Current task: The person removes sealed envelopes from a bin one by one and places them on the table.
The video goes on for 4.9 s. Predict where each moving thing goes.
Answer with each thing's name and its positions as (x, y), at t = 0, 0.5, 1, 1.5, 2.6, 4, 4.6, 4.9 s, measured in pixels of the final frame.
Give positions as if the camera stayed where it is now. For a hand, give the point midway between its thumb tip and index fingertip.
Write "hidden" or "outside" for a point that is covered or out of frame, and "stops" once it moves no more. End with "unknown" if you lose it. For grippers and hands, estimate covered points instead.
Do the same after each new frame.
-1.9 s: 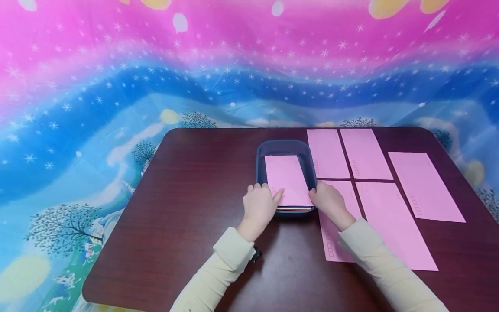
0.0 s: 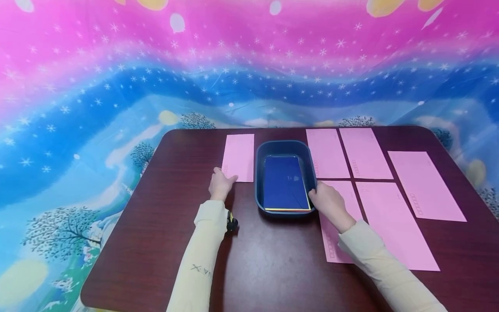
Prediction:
dark blue envelope: (285, 182) (285, 182) (285, 182) (285, 182) (286, 178) (234, 215) (237, 216) (239, 217)
left hand: (229, 173) (231, 172) (230, 169) (267, 181) (273, 183) (216, 223) (220, 230) (220, 231)

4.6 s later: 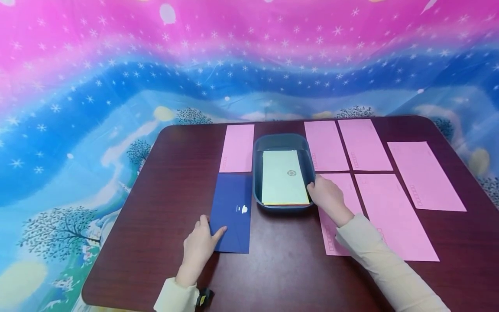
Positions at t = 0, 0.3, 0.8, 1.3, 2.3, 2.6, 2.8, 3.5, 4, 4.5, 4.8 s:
dark blue envelope: (232, 212) (233, 213) (222, 218) stops
light green envelope: (284, 177) (284, 177) (284, 177) (284, 177) (281, 178) (277, 178) (274, 175) (216, 151) (198, 157) (200, 154) (202, 151)
left hand: (218, 226) (218, 227) (218, 227) (249, 198) (269, 193) (261, 187) (254, 184) (198, 168) (183, 170) (194, 171) (199, 169)

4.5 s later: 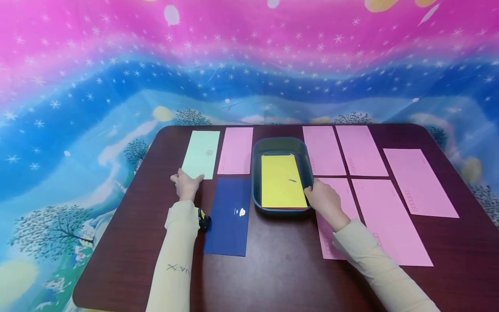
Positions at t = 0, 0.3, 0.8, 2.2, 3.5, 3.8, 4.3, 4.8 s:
yellow envelope: (281, 180) (281, 180) (281, 180) (282, 180) (208, 192) (193, 203) (186, 215) (188, 222)
left hand: (192, 172) (198, 170) (199, 165) (275, 193) (185, 201) (170, 213) (168, 229) (170, 233)

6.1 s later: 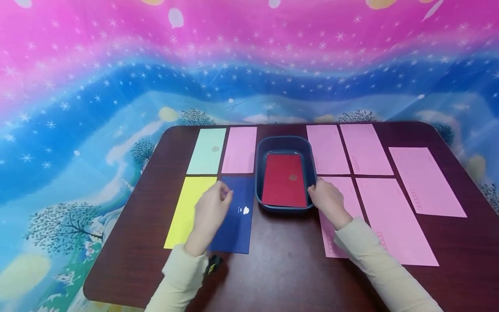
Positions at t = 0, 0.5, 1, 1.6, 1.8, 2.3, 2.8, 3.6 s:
red envelope: (285, 180) (285, 180) (283, 178) (257, 173) (234, 171) (182, 171) (166, 183) (164, 182)
left hand: (232, 194) (275, 194) (276, 189) (240, 182) (212, 180) (161, 185) (144, 196) (151, 202)

